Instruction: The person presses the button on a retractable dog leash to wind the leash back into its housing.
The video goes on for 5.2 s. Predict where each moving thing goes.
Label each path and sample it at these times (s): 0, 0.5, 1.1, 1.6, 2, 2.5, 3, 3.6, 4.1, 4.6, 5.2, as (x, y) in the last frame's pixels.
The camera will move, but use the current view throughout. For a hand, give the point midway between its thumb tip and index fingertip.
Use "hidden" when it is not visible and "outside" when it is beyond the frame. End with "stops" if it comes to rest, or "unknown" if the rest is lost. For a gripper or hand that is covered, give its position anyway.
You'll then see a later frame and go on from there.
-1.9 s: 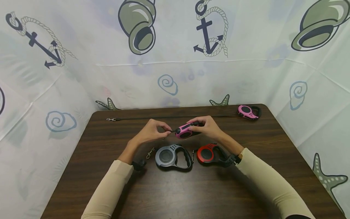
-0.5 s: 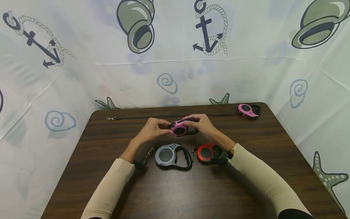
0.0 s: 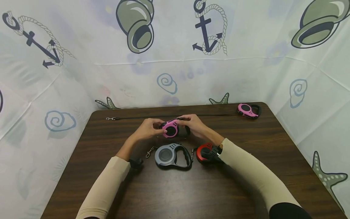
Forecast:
pink retractable dog leash: (174, 129) (169, 132) stops
left hand: (162, 128) (158, 132) (157, 131) (157, 133) (154, 130) (140, 123) (123, 121) (115, 121) stops
right hand: (172, 121) (166, 124) (167, 126) (166, 127) (171, 124) (189, 122) (213, 117) (237, 116) (242, 115) stops

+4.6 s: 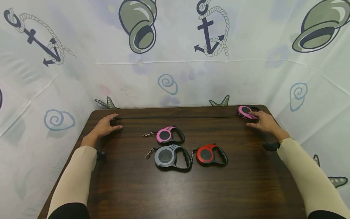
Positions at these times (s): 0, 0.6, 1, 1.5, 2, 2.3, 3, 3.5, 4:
pink retractable dog leash: (249, 113) (250, 115) (251, 116) (251, 117) (251, 116) (251, 117) (252, 116) (255, 115) (258, 117)
left hand: (116, 120) (115, 121) (115, 122) (114, 123) (113, 125) (112, 125) (111, 125) (110, 122) (108, 121)
right hand: (243, 119) (244, 120) (245, 120) (245, 120) (245, 120) (245, 120) (247, 119) (250, 115) (253, 115)

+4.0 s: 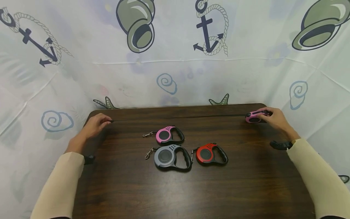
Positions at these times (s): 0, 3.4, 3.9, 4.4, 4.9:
pink retractable dog leash: (258, 116) (266, 118) stops
left hand: (106, 122) (100, 127) (100, 127) (100, 127) (103, 125)

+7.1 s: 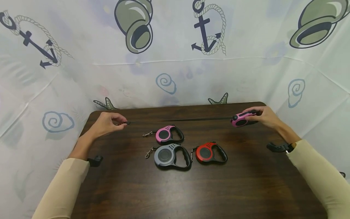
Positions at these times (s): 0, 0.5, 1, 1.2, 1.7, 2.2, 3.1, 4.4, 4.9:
pink retractable dog leash: (244, 119) (238, 119) (234, 119) (233, 119) (229, 120) (226, 120) (220, 122) (211, 125) (206, 126)
left hand: (121, 124) (124, 124) (126, 125) (126, 125) (130, 125) (132, 126) (138, 127) (149, 130) (152, 132)
right hand: (240, 115) (234, 115) (230, 116) (229, 116) (224, 117) (222, 117) (216, 119) (207, 123) (202, 124)

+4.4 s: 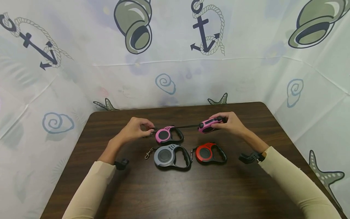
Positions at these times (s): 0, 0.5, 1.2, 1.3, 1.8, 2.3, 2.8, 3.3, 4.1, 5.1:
pink retractable dog leash: (211, 125) (206, 126) (200, 128) (199, 128) (195, 129) (192, 130) (190, 130) (189, 130) (193, 127) (202, 125)
left hand: (149, 130) (152, 132) (158, 133) (159, 133) (162, 133) (164, 134) (167, 135) (169, 133) (175, 129) (185, 126)
right hand: (206, 123) (202, 124) (195, 125) (194, 126) (190, 127) (187, 128) (185, 128) (185, 127) (189, 123) (196, 119)

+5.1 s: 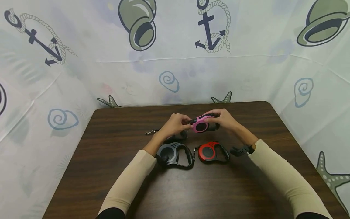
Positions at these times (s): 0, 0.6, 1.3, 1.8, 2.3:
pink retractable dog leash: (205, 124) (206, 129) (205, 130) (206, 131) (206, 133)
left hand: (188, 125) (189, 131) (191, 130) stops
right hand: (200, 118) (200, 122) (201, 125) (202, 127) (203, 129)

